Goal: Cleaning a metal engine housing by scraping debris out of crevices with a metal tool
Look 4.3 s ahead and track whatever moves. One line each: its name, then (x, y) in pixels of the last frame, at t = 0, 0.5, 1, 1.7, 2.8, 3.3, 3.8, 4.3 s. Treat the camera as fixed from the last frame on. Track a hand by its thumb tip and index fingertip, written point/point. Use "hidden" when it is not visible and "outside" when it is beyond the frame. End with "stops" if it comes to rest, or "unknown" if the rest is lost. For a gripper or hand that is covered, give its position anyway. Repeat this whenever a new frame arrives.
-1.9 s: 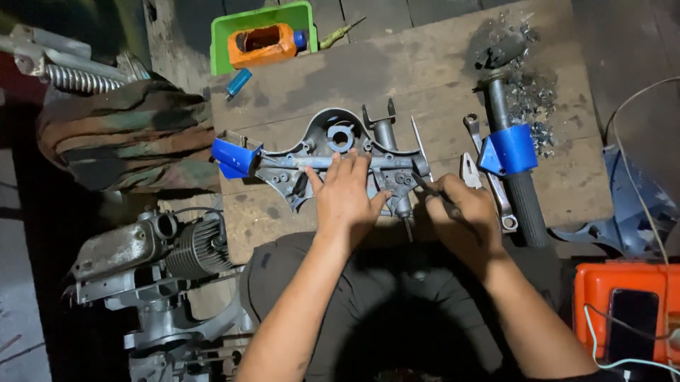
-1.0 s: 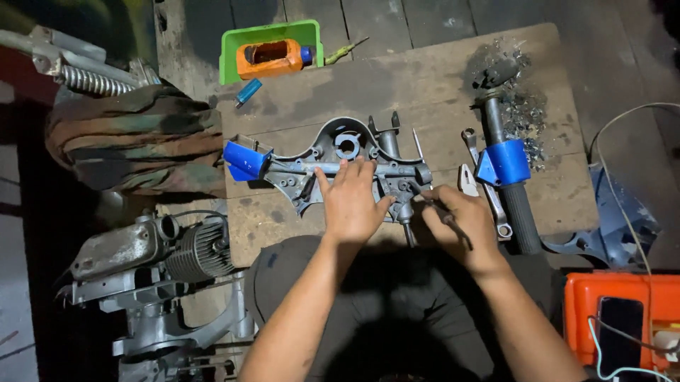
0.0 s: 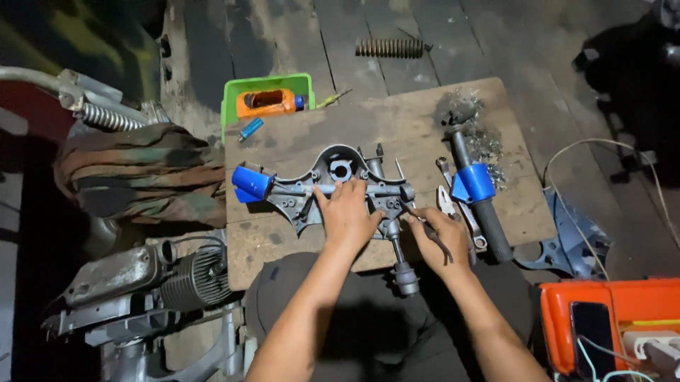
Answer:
dark metal file scraper: (427, 228) (430, 227) (435, 224) (439, 225) (434, 218) (419, 207) (410, 206) (434, 218)
right hand: (413, 219)/(414, 217) (417, 218)/(415, 215) (420, 216)/(420, 211) (422, 219)/(421, 212) (415, 211)/(412, 205) (407, 206)/(405, 201) (408, 212)/(401, 204) (416, 213)/(411, 206)

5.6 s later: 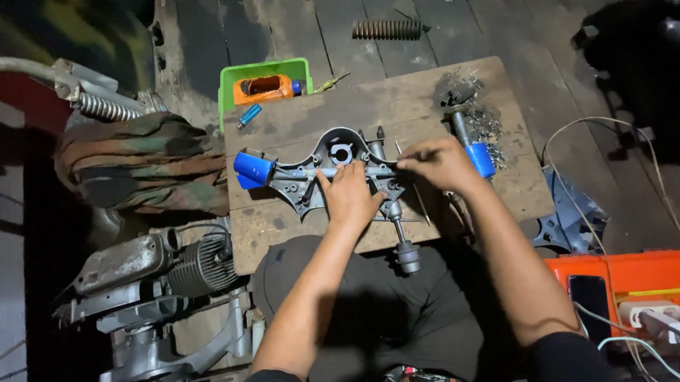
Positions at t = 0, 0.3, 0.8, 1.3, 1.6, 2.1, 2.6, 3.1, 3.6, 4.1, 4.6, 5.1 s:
dark metal file scraper: (414, 158) (412, 165) (415, 159) (414, 171) (421, 160) (416, 162) (410, 166) (427, 165) (435, 177) (476, 184) (441, 180) (425, 193)
right hand: (406, 167)/(405, 158) (405, 171)/(403, 167) (404, 169)/(404, 164) (400, 176)/(402, 173) (406, 169)/(406, 164) (403, 168)/(405, 165) (399, 171)/(401, 168) (410, 171)/(410, 166) (417, 177)/(420, 172) (454, 178)/(448, 183) (444, 184)/(441, 179) (429, 196)/(426, 189)

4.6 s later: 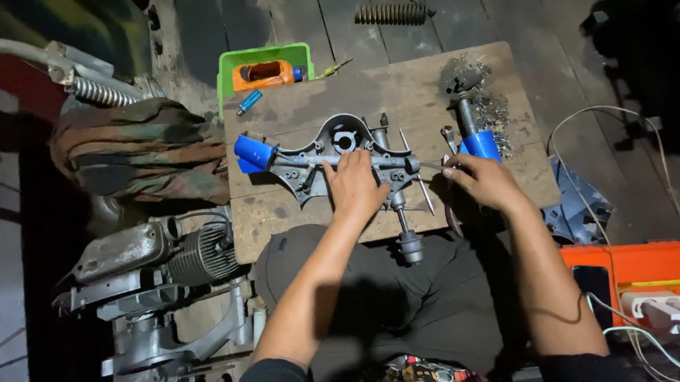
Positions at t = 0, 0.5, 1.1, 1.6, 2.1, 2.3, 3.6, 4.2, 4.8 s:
gray metal housing with blue end: (334, 160) (334, 153) (336, 153) (337, 153) (343, 153) (343, 154) (343, 153) (349, 154) (347, 157)
dark metal file scraper: (446, 168) (430, 181) (427, 193) (427, 196) (409, 219) (403, 220) (418, 211) (417, 210) (423, 201)
left hand: (384, 186)/(367, 155) (371, 187)/(367, 158) (370, 196)/(366, 162) (369, 195)/(367, 161) (369, 215)/(363, 159) (369, 222)/(362, 156) (374, 223)/(367, 158) (388, 217)/(378, 164) (391, 211)/(380, 165)
right hand: (450, 172)/(446, 168) (434, 184)/(431, 177) (432, 195)/(430, 191) (434, 200)/(430, 194) (414, 228)/(413, 216) (408, 229)/(409, 215) (430, 224)/(428, 203) (435, 210)/(425, 196) (441, 210)/(433, 199)

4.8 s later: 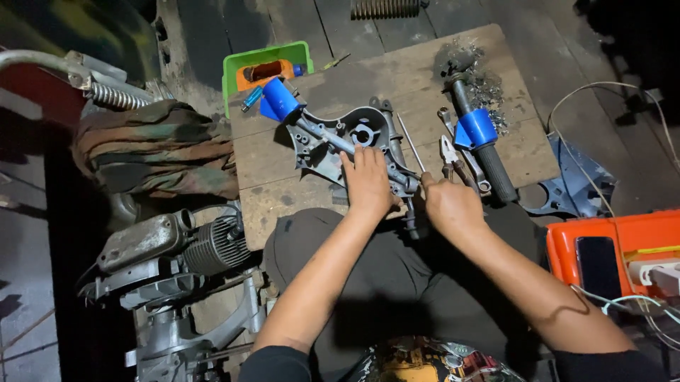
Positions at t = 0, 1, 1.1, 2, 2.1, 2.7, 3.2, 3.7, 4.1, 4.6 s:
dark metal file scraper: (420, 184) (432, 180) (426, 185) (402, 172) (406, 174) (421, 157) (403, 166) (416, 166) stops
left hand: (389, 196)/(376, 151) (397, 200)/(372, 150) (397, 200)/(371, 151) (391, 195)/(373, 151) (390, 191)/(372, 151) (400, 195)/(372, 148) (394, 193)/(373, 152) (400, 194)/(375, 150) stops
right hand: (436, 191)/(430, 182) (425, 182)/(426, 174) (416, 183)/(414, 175) (402, 174)/(400, 164) (404, 176)/(403, 166) (408, 162)/(416, 157) (407, 173)/(406, 160) (413, 168)/(413, 163) (411, 165)/(413, 159) (407, 170)/(411, 161)

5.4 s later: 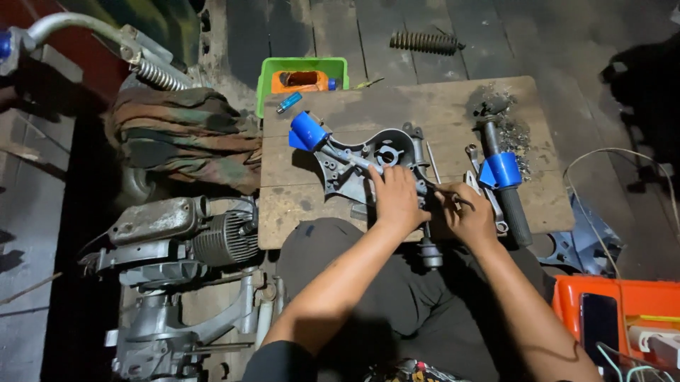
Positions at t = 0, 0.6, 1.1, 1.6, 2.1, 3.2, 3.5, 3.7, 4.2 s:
gray metal housing with blue end: (364, 163) (379, 173) (377, 172) (379, 176) (385, 174) stops
dark metal file scraper: (449, 196) (451, 166) (459, 157) (452, 176) (380, 208) (427, 209) (453, 216) (441, 221) (407, 224)
left hand: (428, 217)/(403, 171) (329, 155)/(297, 146) (303, 150)/(295, 161) (298, 146)/(295, 157) (299, 144)/(296, 157) stops
right hand: (439, 192)/(440, 189) (455, 182)/(451, 161) (448, 161)/(452, 155) (420, 180)/(425, 175) (364, 204)/(364, 202) (469, 221)/(424, 197) (473, 219)/(416, 182) (428, 252)/(413, 189) (373, 224)/(371, 213)

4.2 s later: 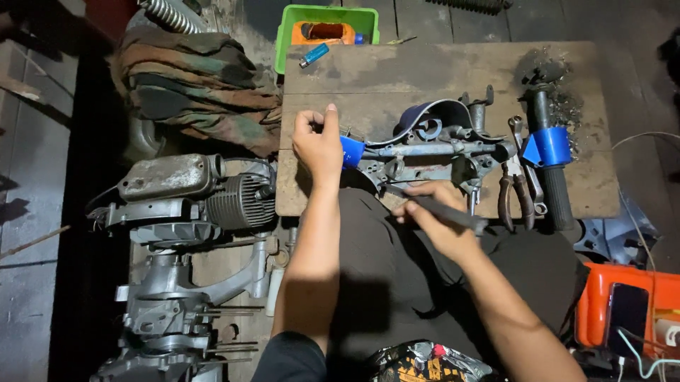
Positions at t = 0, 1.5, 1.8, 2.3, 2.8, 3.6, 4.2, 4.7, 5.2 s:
dark metal file scraper: (441, 210) (396, 222) (397, 222) (399, 219) (403, 223) (408, 219) (424, 209) (417, 186) (417, 188)
right hand: (402, 207)/(402, 195) (381, 198)/(376, 198) (380, 198)/(377, 198) (380, 200)/(382, 204) (378, 205)/(389, 210) (390, 204)/(383, 203) (394, 195)/(393, 193) (396, 176)/(397, 176) (399, 178)/(396, 177)

